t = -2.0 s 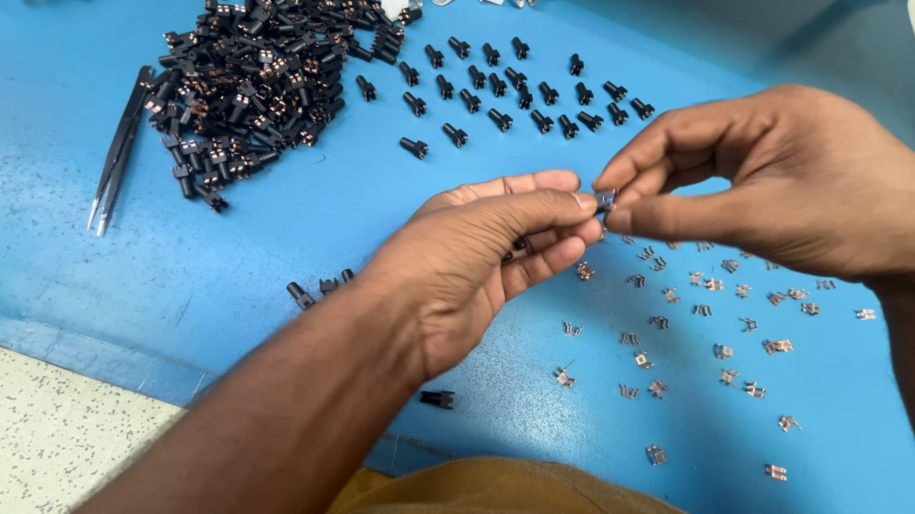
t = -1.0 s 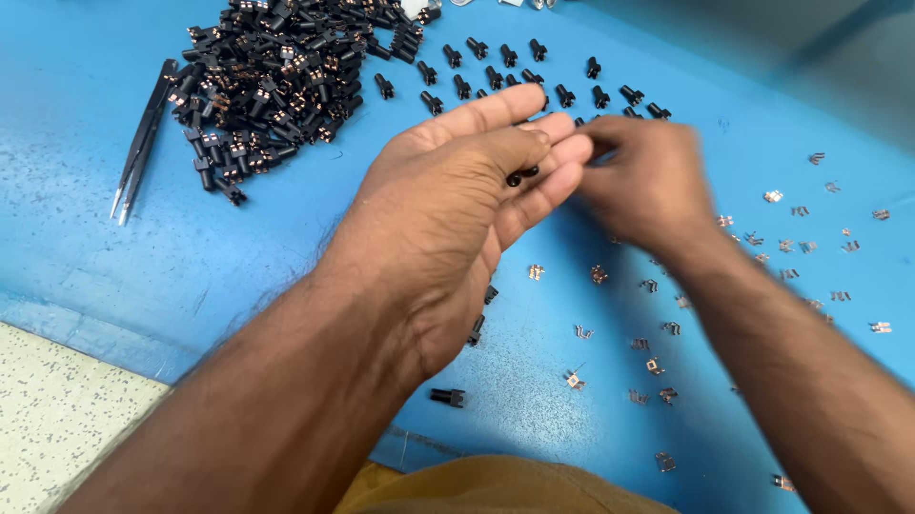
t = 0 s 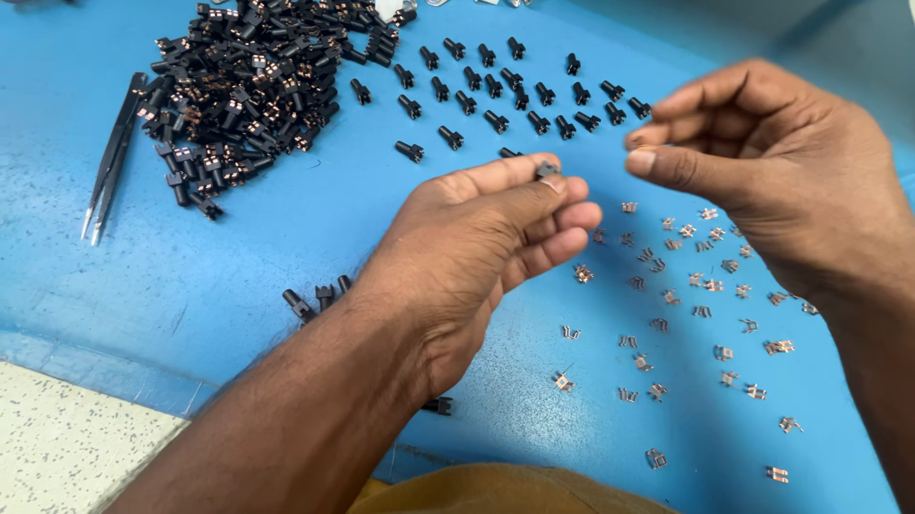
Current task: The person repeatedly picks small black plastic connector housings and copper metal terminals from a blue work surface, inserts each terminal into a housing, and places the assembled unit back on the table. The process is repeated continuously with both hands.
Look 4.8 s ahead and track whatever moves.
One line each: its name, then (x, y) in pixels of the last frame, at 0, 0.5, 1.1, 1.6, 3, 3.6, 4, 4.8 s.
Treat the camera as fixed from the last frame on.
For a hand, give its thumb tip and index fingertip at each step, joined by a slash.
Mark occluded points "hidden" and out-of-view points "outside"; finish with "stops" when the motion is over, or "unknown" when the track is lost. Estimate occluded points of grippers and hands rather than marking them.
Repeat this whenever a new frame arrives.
black connector housing: (546, 171) (564, 184) (573, 230) (661, 87) stops
black connector housing: hidden hidden hidden hidden (566, 138) (618, 164) (608, 191) (480, 167)
copper terminal: (631, 147) (566, 177) hidden hidden hidden hidden hidden hidden
copper terminal: hidden hidden hidden hidden (614, 112) (632, 152) hidden hidden
left hand: (557, 179)/(554, 174) (560, 197)/(579, 192) (559, 246)/(562, 237) (575, 216)/(567, 212) (580, 154)/(577, 123) (600, 186)/(596, 127) (584, 199)/(577, 135) (303, 226)/(324, 205)
right hand: (652, 158)/(667, 127) (599, 184)/(593, 147) (593, 250)/(588, 225) (665, 91)/(681, 86) (634, 115)/(661, 77) (670, 155)/(674, 136) (636, 197)/(638, 147) (486, 175)/(498, 156)

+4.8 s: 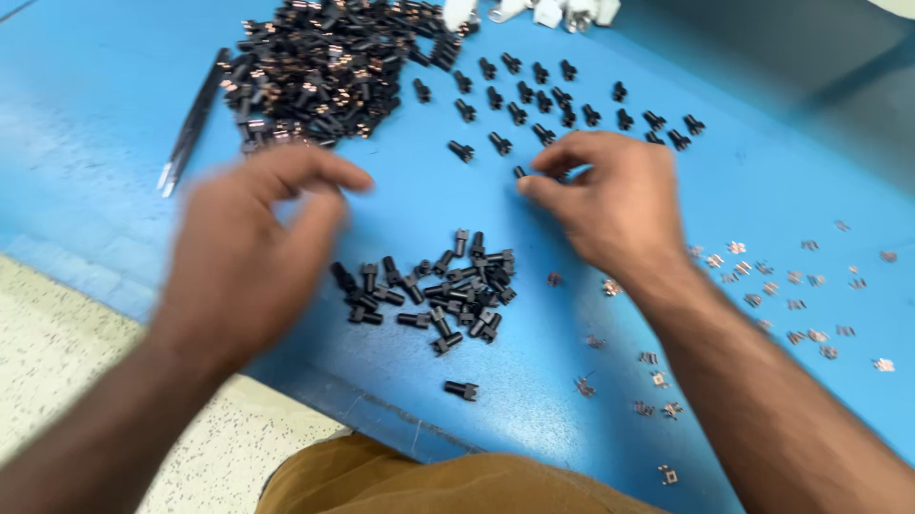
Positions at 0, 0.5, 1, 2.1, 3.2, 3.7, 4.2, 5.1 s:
handful of black connector housings: (450, 286) (475, 290) (477, 267) hidden (406, 209) (481, 252) (542, 252) (534, 323)
copper terminal: hidden (733, 252) (818, 338) hidden hidden (665, 274) (678, 320) hidden
left hand: (351, 206)/(372, 190) (508, 343)/(511, 275) (493, 294)/(461, 270) (501, 169)/(445, 222) (418, 125)/(439, 159) (493, 190)/(508, 214) (577, 191)/(584, 218) (597, 252)/(566, 286)
right hand: (522, 184)/(534, 169) (744, 269)/(748, 275) (830, 342)/(840, 346) (883, 412)/(872, 404) (699, 234)/(711, 232) (687, 294)/(688, 267) (703, 342)/(695, 307) (623, 290)/(624, 241)

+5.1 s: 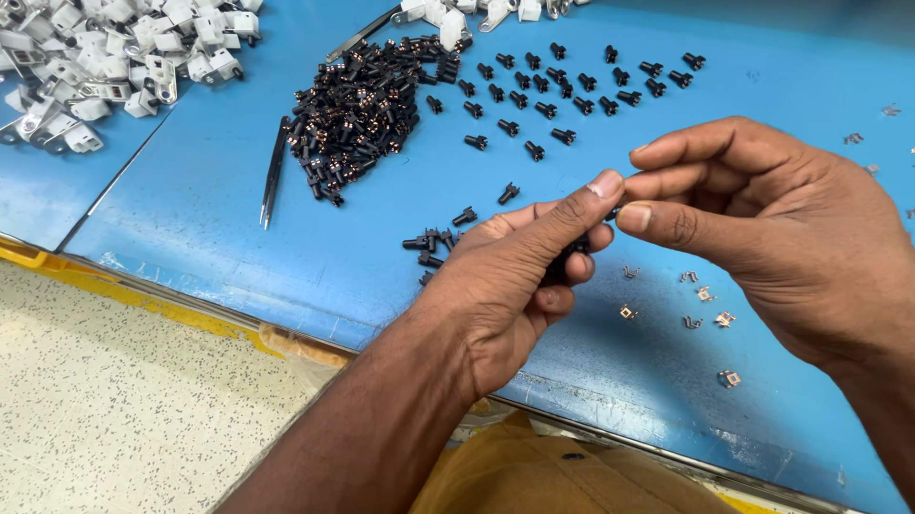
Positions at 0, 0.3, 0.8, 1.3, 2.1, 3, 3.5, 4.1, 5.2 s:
black connector housing: (612, 213) (629, 239) (595, 128) stops
black connector housing: hidden hidden hidden (535, 208) (585, 203) (559, 161) (551, 157) stops
handful of black connector housings: (566, 260) (563, 287) (526, 270) (517, 267) (550, 268) (561, 290) (515, 263) (526, 267) (548, 284)
copper terminal: hidden hidden hidden (654, 183) (598, 188) hidden hidden hidden hidden
copper terminal: hidden hidden hidden hidden hidden hidden hidden (621, 216) (587, 212)
left hand: (601, 180)/(589, 222) (615, 212)/(591, 256) (542, 221)/(551, 218) (524, 193)/(534, 213) (571, 210)/(579, 201) (561, 238)/(582, 236) (509, 227)/(511, 214) (532, 213)/(536, 212) (566, 231)/(571, 218)
right hand: (644, 214)/(637, 172) (633, 252)/(624, 194) (606, 133)/(614, 122) (656, 200)/(662, 176) (621, 198)/(605, 187) (567, 167)/(574, 154) (594, 170)/(598, 150) (634, 198)/(625, 199) (613, 225)/(598, 208)

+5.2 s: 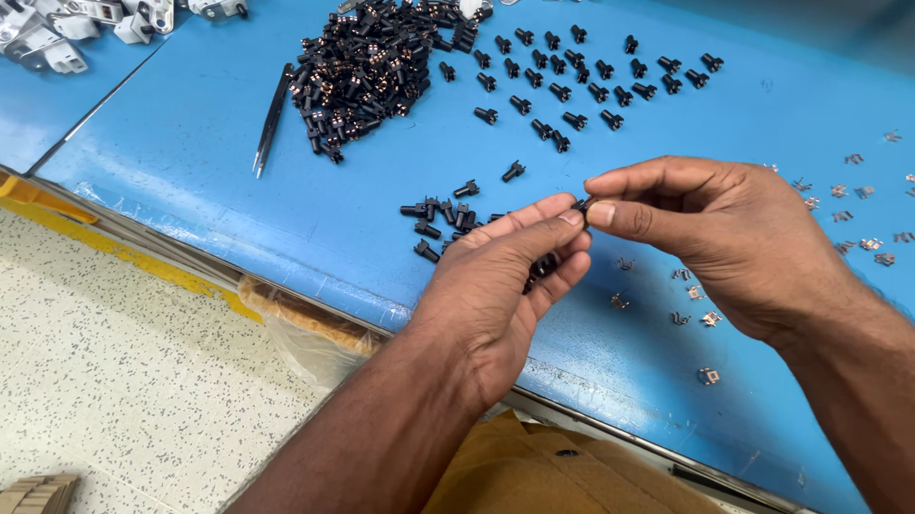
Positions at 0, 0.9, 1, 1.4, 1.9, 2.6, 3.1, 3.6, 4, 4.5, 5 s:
black connector housing: (582, 208) (612, 264) (613, 192) (634, 107) stops
black connector housing: hidden hidden hidden hidden (563, 228) (560, 236) (562, 238) (557, 241) (553, 242) (549, 245) (601, 177)
handful of black connector housings: (542, 268) (545, 308) (541, 291) (519, 276) (524, 275) (523, 282) (523, 283) (521, 284) (519, 285) (516, 289) (545, 260)
copper terminal: hidden hidden hidden (637, 214) (638, 216) (643, 210) (632, 223) (632, 220) (631, 223) (605, 226) (605, 226)
left hand: (567, 216)/(572, 205) (599, 267)/(589, 253) (574, 250)/(571, 247) (537, 226)/(538, 224) (547, 228)/(553, 223) (543, 226)/(549, 229) (548, 233)/(553, 231) (543, 230)/(547, 233) (539, 231)/(542, 234) (536, 238)/(542, 234) (581, 184)/(592, 171)
right hand: (613, 217)/(600, 199) (641, 267)/(620, 247) (658, 208)/(645, 189) (646, 120)/(665, 104) (636, 232)/(652, 208) (651, 220)/(665, 198) (667, 226)/(685, 203) (636, 235)/(627, 207) (632, 235)/(620, 214) (637, 225)/(635, 202) (648, 177)/(636, 157)

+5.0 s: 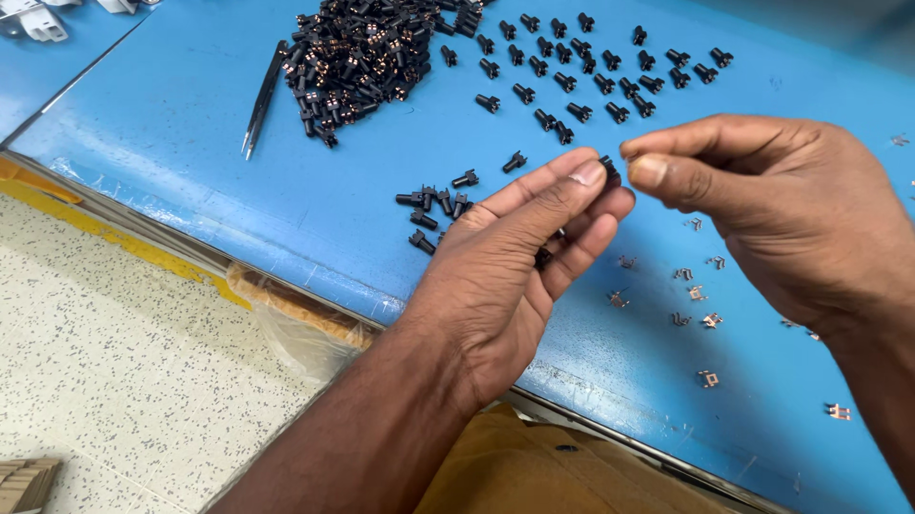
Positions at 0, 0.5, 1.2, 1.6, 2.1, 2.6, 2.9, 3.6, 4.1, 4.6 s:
black connector housing: (609, 170) (634, 212) (604, 123) stops
black connector housing: hidden hidden (552, 238) (534, 234) (585, 214) (613, 202) (628, 195) (608, 183) (565, 135) (586, 137)
handful of black connector housings: (545, 256) (551, 282) (517, 280) (502, 279) (532, 276) (547, 268) (564, 268) (541, 285) (502, 230) (493, 257)
copper terminal: (606, 222) (606, 222) (606, 222) (602, 226) (609, 193) (620, 195) (635, 190) hidden hidden hidden
left hand: (586, 178)/(597, 164) (616, 228)/(617, 215) (546, 216)/(552, 213) (526, 218)/(527, 207) (571, 214)/(586, 209) (602, 202)/(612, 207) (618, 200)/(627, 202) (581, 232)/(587, 236) (508, 192)/(508, 186) (517, 199)/(520, 218)
right hand: (654, 173)/(641, 153) (648, 216)/(626, 200) (608, 136)/(626, 129) (608, 228)/(613, 210) (634, 203)/(637, 193) (657, 203)/(653, 190) (673, 196)/(673, 187) (641, 198)/(640, 180) (576, 146)/(585, 130) (644, 258)/(654, 245)

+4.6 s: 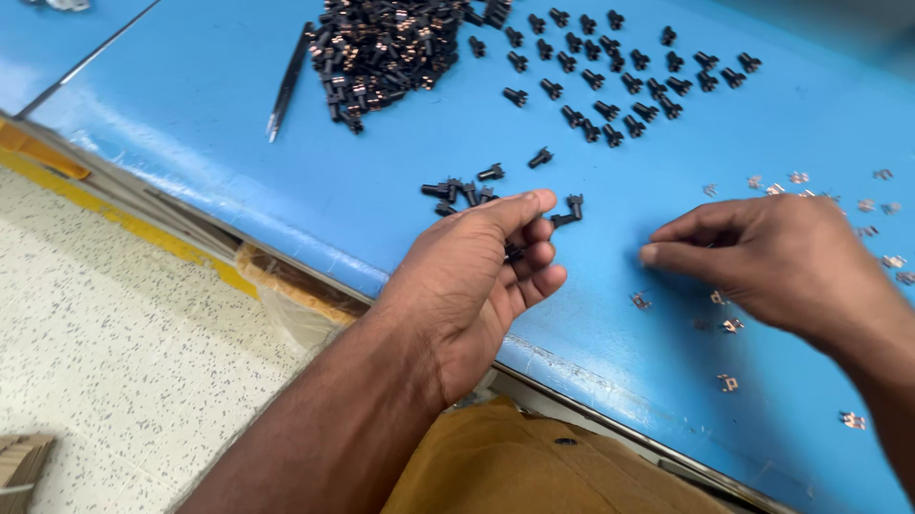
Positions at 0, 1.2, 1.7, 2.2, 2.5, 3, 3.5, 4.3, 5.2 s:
black connector housing: hidden (645, 278) (607, 165) (584, 156) stops
black connector housing: hidden hidden (543, 307) (543, 242) (621, 212) (618, 221) (623, 209) (583, 133) hidden
copper terminal: (645, 248) (649, 273) hidden hidden hidden hidden hidden hidden hidden
copper terminal: (711, 188) hidden hidden hidden (699, 185) (622, 216) hidden hidden hidden
left hand: (542, 195)/(543, 215) (627, 290)/(609, 254) (567, 241)/(581, 249) (544, 236)/(556, 224) (613, 215)/(609, 206) (613, 221)/(618, 202) (608, 218)/(608, 196) (570, 232)/(575, 234) (584, 231)/(539, 142)
right hand: (658, 260)/(668, 248) (657, 293)/(643, 265) (605, 177)/(618, 163) (701, 201)/(717, 172) (715, 192)/(718, 173) (645, 223)/(649, 180) (651, 214)/(653, 161) (594, 148)/(603, 128) (802, 244)/(809, 243)

